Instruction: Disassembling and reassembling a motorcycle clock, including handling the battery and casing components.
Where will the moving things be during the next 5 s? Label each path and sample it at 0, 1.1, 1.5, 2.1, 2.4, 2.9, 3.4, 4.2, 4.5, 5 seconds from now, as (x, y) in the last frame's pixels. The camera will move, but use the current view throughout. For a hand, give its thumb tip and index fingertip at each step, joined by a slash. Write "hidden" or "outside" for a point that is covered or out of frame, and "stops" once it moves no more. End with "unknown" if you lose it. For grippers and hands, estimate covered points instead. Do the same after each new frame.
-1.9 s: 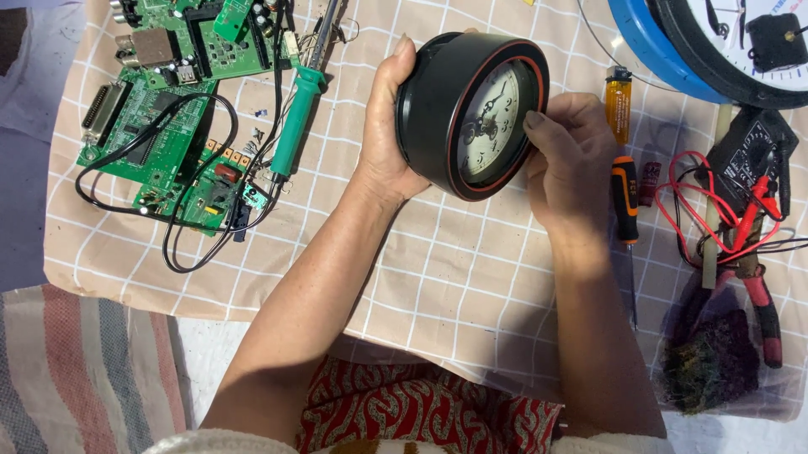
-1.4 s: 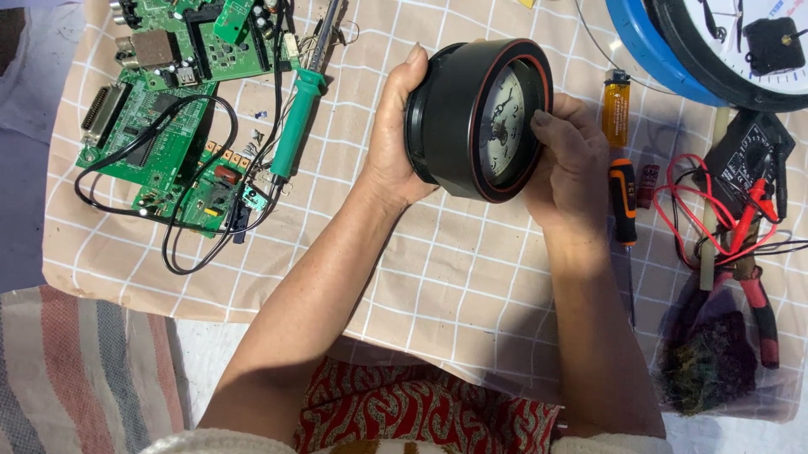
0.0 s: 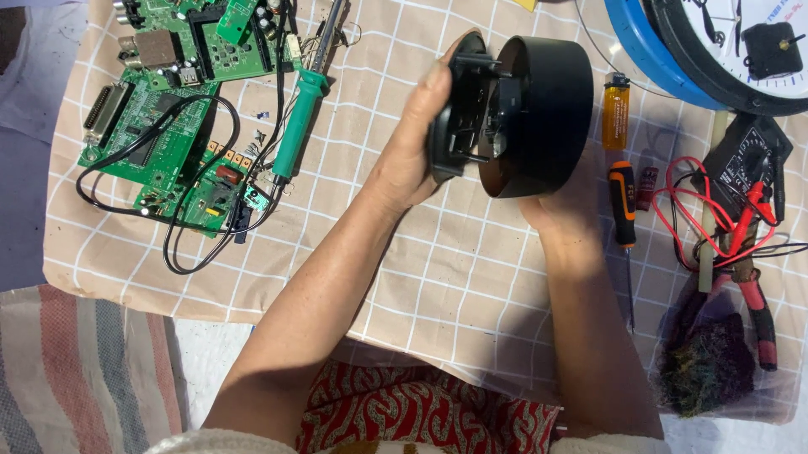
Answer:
black round clock back cover: (454, 107) (453, 129) stops
black clock casing ring with clear front: (539, 116) (560, 109) (545, 128) (543, 143) (529, 138) (496, 104) (504, 116) (527, 110) (534, 100) (528, 96)
clock dial with vehicle picture and movement: (508, 117) (540, 111) (536, 131) (537, 146) (525, 141) (493, 106) (498, 118) (536, 114) (555, 105) (552, 101)
left hand: (437, 78)/(472, 54) (430, 81)/(430, 22) (431, 58)/(416, 13) (501, 103)/(497, 73) (488, 93)/(489, 59) (453, 67)/(450, 38) (471, 80)/(463, 49) (493, 107)/(482, 58) (525, 164)/(508, 77) (513, 151)/(504, 99)
right hand: (524, 141)/(534, 134) (536, 179)/(539, 175) (540, 181)/(540, 178) (548, 125)/(545, 120) (546, 117)/(540, 112) (563, 114)/(597, 83) (459, 144)/(515, 84) (501, 126)/(563, 84) (520, 124)/(583, 80) (524, 122)/(581, 76)

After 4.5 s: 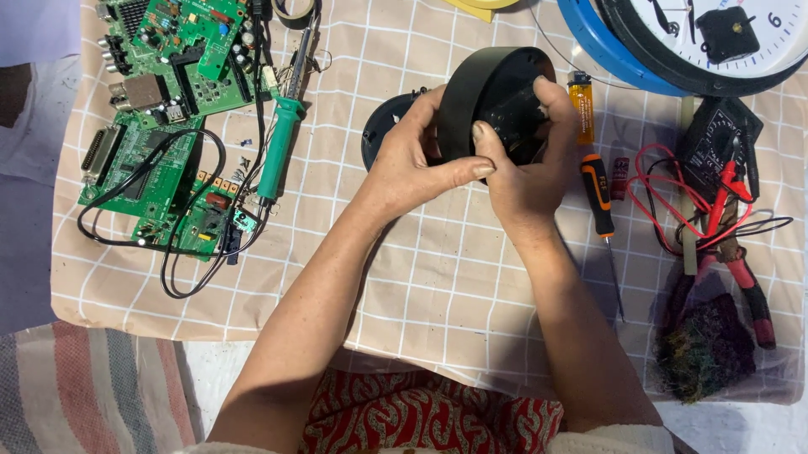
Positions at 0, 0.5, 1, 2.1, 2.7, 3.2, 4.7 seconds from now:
black clock casing ring with clear front: (492, 111) (487, 108) (476, 99) (424, 57) (399, 48) (427, 58) (467, 77)
clock dial with vehicle picture and movement: (513, 113) (509, 110) (513, 107) (533, 103) (514, 115) (531, 117) (524, 119)
left hand: (489, 172)/(466, 92) (478, 160)/(466, 112) (466, 143)/(461, 91) (369, 90)/(351, 39) (350, 87)/(342, 43) (371, 93)/(362, 48) (404, 116)/(393, 53)
right hand: (485, 134)/(535, 88) (487, 131)/(532, 84) (502, 126)/(548, 83) (555, 101)/(562, 84) (543, 109)/(529, 99) (569, 102)/(551, 112) (533, 130)/(566, 79)

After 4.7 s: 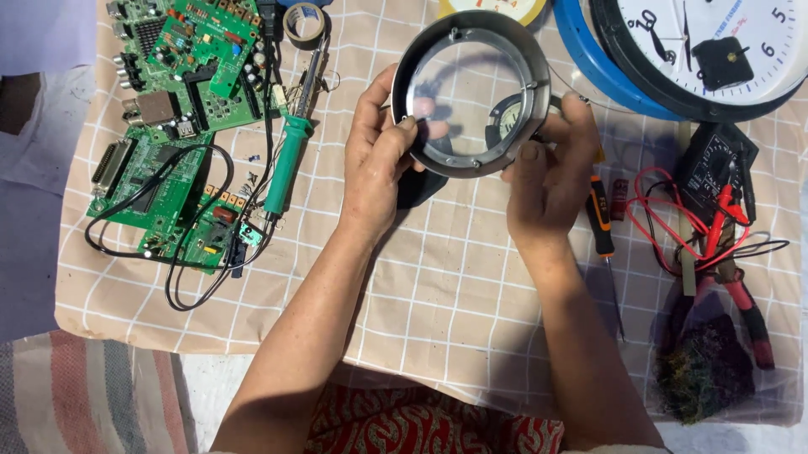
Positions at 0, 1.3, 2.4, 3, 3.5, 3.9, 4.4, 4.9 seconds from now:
black clock casing ring with clear front: (471, 95) (448, 136) (418, 145) (420, 146) (422, 145) (441, 157) (481, 241) (459, 223)
left hand: (410, 130)/(400, 69) (330, 109)/(448, 84) (338, 107)/(410, 102) (336, 106)/(414, 101) (339, 107)/(415, 99) (332, 109)/(414, 85) (311, 95)/(329, 75) (322, 90)/(327, 74)
right hand: (533, 146)/(565, 99) (524, 152)/(512, 117) (370, 279)/(390, 215) (362, 273)/(385, 200) (390, 239)/(384, 187) (470, 262)/(445, 232) (505, 316)/(486, 303) (469, 292)/(459, 265)

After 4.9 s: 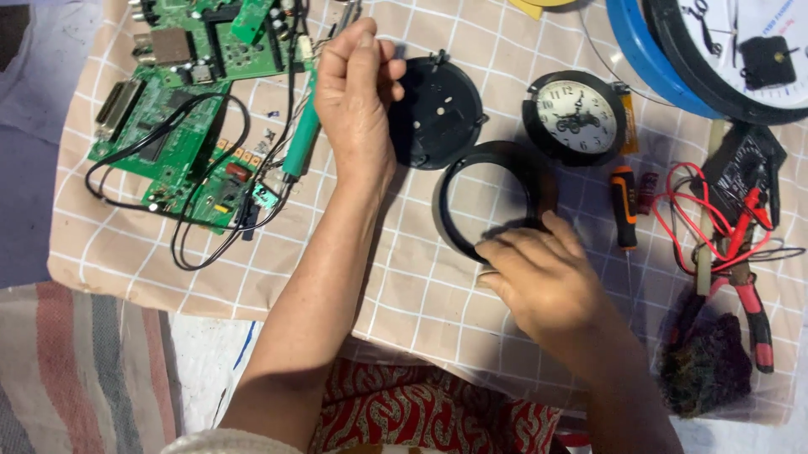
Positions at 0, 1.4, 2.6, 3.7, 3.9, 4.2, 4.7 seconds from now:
clock dial with vehicle picture and movement: (574, 117) (571, 103) (537, 110) (546, 122) stops
left hand: (366, 42)/(371, 26) (448, 67)/(453, 56) (495, 110)/(490, 75) (505, 150)/(508, 60) (502, 150)/(508, 60) (502, 150)/(511, 62) (504, 148)/(503, 64)
right hand: (498, 273)/(492, 244) (586, 151)/(586, 128) (615, 150)/(640, 114) (588, 155)/(625, 121) (587, 154)/(623, 122) (597, 156)/(621, 121) (590, 169)/(581, 126)

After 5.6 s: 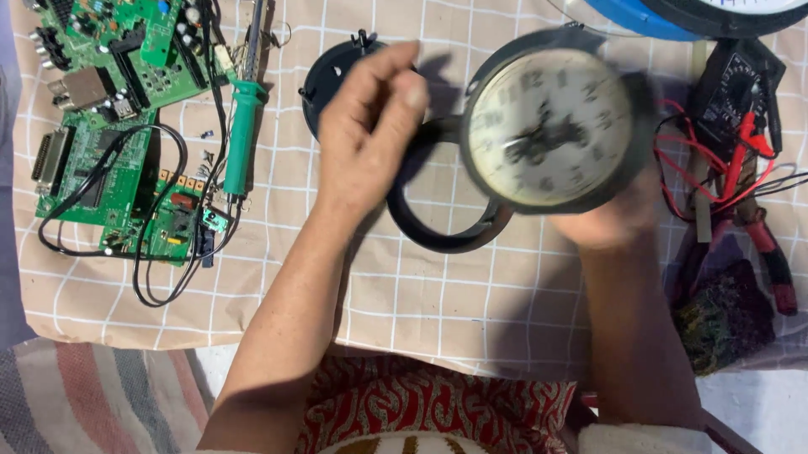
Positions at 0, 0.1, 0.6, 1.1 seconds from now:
clock dial with vehicle picture and movement: (553, 124) (578, 112) (568, 125) (544, 134)
left hand: (423, 99)/(416, 51) (391, 78)/(389, 46) (378, 72)/(383, 53) (388, 77)/(385, 51)
right hand: (600, 173)/(606, 90) (631, 136)/(613, 89) (641, 115)/(604, 96) (611, 139)/(595, 97)

